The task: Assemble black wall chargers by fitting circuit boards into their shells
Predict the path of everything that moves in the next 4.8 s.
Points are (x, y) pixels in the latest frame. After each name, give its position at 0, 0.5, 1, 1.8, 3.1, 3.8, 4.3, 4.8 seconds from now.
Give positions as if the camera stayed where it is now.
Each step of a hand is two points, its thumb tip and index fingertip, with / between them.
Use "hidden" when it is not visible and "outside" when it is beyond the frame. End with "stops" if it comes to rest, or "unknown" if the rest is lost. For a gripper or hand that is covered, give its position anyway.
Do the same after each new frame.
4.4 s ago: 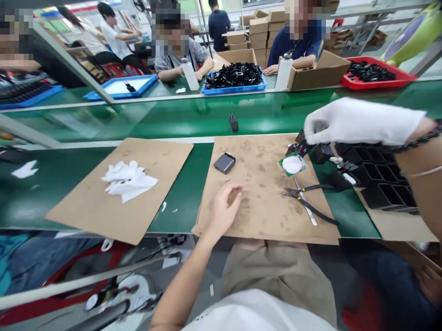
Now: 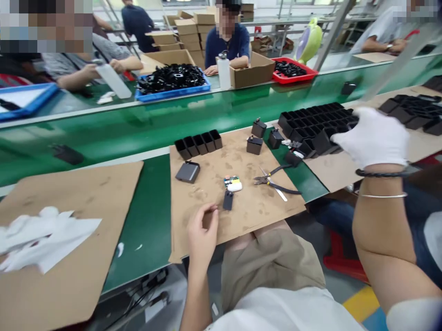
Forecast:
green circuit board with white pad and plug cap: (233, 184) (233, 184) (233, 184) (233, 184) (248, 192) (251, 209) (253, 211) (256, 212)
short row of black charger shells: (330, 138) (233, 134) (232, 136) (227, 139) stops
black charger shell: hidden hidden hidden (217, 238) (232, 206) (237, 216) (240, 216) (241, 216)
left hand: (215, 211)/(214, 206) (212, 211)/(215, 206) (212, 211)/(216, 207) (228, 251)/(234, 218) (253, 213)/(233, 189) (267, 223)/(247, 189) (272, 225)/(251, 189) (270, 224)/(254, 191)
right hand: (329, 134)/(337, 115) (230, 131)/(231, 110) (240, 135)/(231, 126) (232, 185)/(215, 188) (253, 202)/(254, 183) (258, 234)/(260, 217) unknown

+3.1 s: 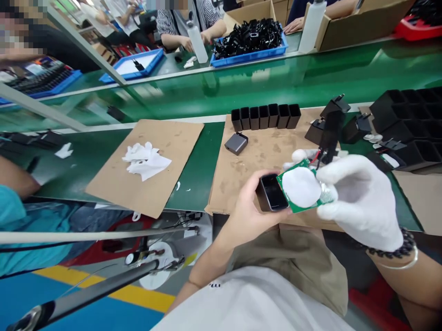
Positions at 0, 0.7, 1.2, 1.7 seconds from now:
green circuit board with white pad and plug cap: (301, 187) (298, 208) (301, 211) (305, 213)
black charger shell: (271, 193) (276, 206) (280, 207) (282, 209)
left hand: (293, 211)/(279, 175) (311, 231)/(302, 183) (319, 237)/(309, 185) (318, 235)/(312, 188)
right hand: (305, 201)/(317, 178) (297, 239)/(317, 227) unknown

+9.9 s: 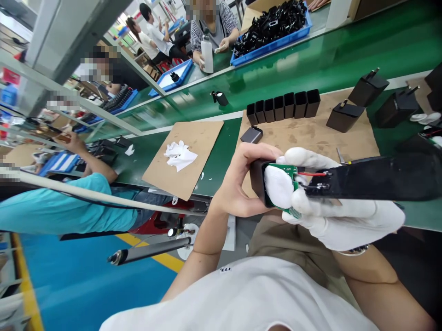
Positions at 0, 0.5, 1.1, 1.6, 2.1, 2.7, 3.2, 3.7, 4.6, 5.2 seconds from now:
green circuit board with white pad and plug cap: hidden hidden (270, 170) (289, 188) (305, 194) (301, 181) hidden hidden hidden hidden
black charger shell: (261, 181) (266, 183) (268, 173) (290, 189) (302, 196) (301, 181) (301, 176) (299, 177) (289, 179) (292, 176)
left hand: (287, 223)/(275, 157) (288, 231)/(274, 161) (289, 206)/(268, 158) (297, 223)/(295, 183) (311, 221)/(321, 193) (318, 193)/(304, 167) (308, 186)/(297, 163) (298, 192)/(301, 165) (286, 178)/(297, 170) (272, 170)/(275, 163)

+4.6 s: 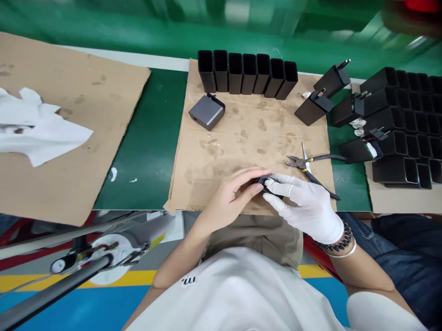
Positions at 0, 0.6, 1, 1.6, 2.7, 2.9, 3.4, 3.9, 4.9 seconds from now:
black charger shell: (266, 185) (266, 177) (263, 176) (268, 174) (301, 167) (303, 169) (307, 175) (270, 179) (268, 181)
left hand: (264, 184)/(276, 174) (245, 173)/(248, 162) (248, 174)/(252, 164) (249, 175)/(254, 166) (259, 177)/(261, 162) (260, 178)/(261, 165) (260, 178)/(261, 167) (258, 186)/(267, 167) (264, 174)/(273, 165)
right hand: (267, 191)/(262, 186) (267, 183)/(260, 174) (256, 187)/(254, 170) (267, 176)/(264, 166) (300, 168)/(288, 164) (295, 169)/(289, 167) (297, 180)/(262, 174) (275, 185)/(268, 170) (262, 184)/(260, 178)

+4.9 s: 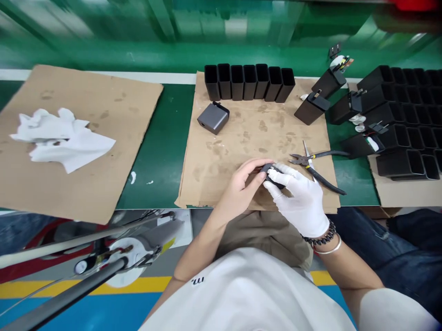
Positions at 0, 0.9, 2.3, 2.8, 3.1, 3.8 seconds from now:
black charger shell: (272, 175) (296, 161) outside stops
green circuit board with white pad and plug cap: (340, 63) (340, 63) (340, 63) outside (403, 88) (321, 186)
black charger shell: (212, 82) (212, 82) (212, 82) (212, 82) (212, 76) (300, 190)
left hand: (268, 170)/(276, 162) (243, 167)/(243, 160) (245, 172)/(252, 167) (237, 149)/(240, 143) (218, 93)/(215, 59) (313, 210)/(309, 174)
right hand: (267, 180)/(264, 175) (305, 151)/(287, 152) (257, 43)/(258, 39) outside unknown

